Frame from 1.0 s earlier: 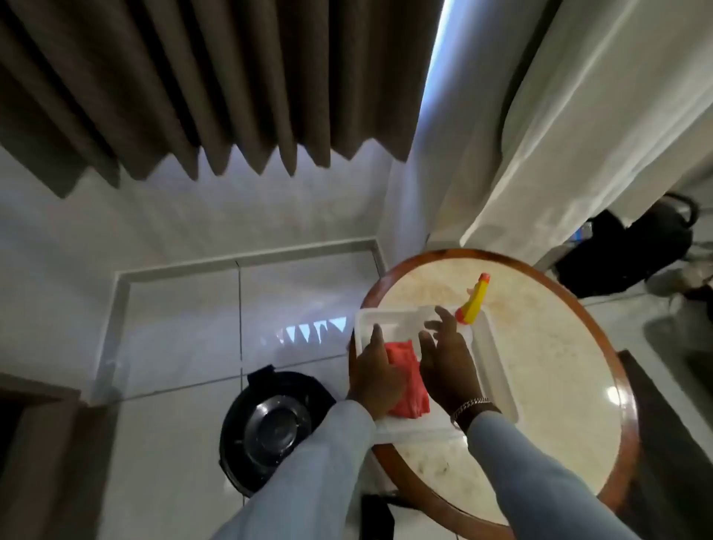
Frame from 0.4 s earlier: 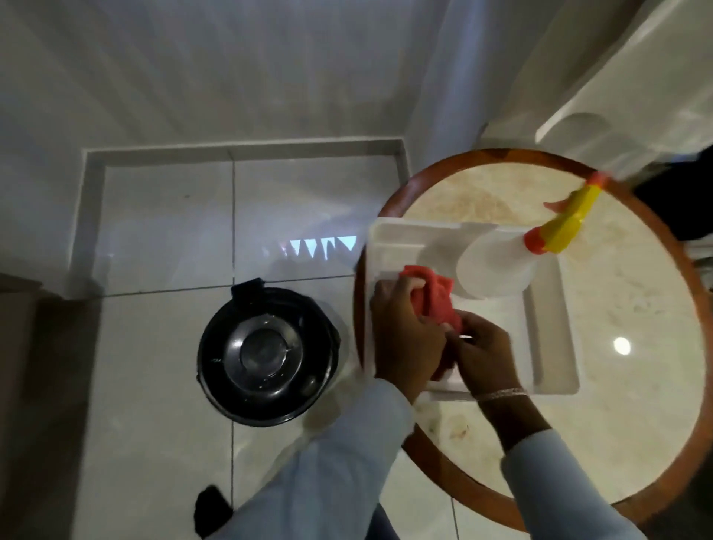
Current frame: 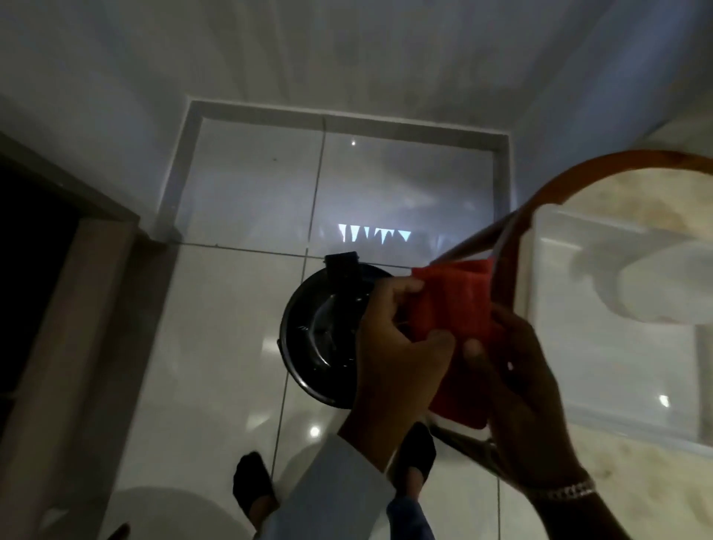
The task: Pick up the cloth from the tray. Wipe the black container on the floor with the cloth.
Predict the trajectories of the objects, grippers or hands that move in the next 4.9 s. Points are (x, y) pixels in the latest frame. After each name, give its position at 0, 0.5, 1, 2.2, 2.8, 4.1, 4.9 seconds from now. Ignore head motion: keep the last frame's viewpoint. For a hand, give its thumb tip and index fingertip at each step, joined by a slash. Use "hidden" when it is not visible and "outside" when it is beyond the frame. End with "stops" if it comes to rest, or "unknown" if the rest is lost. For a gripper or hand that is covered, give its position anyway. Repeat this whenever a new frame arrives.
red folded cloth: (457, 328) (358, 311) (369, 327) (362, 296) (354, 337) (338, 350) (329, 313)
left hand: (448, 335)/(433, 287) (333, 379)/(307, 294) (330, 375)/(320, 291) (330, 374)/(322, 292) (329, 376)/(325, 293) (345, 356)/(342, 330) (334, 311)/(326, 286)
right hand: (467, 348)/(473, 313) (365, 309)/(383, 284) (349, 344)/(358, 316) (338, 302)/(353, 276) (330, 353)/(342, 323) (368, 316)/(381, 290) (379, 317)/(384, 291)

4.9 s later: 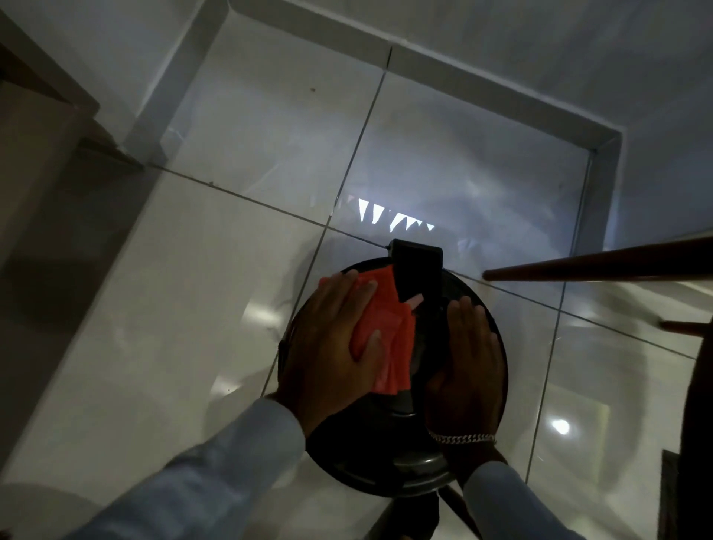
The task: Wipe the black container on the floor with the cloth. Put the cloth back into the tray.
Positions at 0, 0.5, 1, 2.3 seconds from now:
red folded cloth: (371, 330) (355, 388) (373, 364) outside
left hand: (378, 327)/(370, 280) (360, 396)/(334, 342) (385, 377)/(362, 323) unknown
right hand: (439, 346)/(458, 309) (435, 338)/(455, 306) (425, 332)/(455, 304) outside

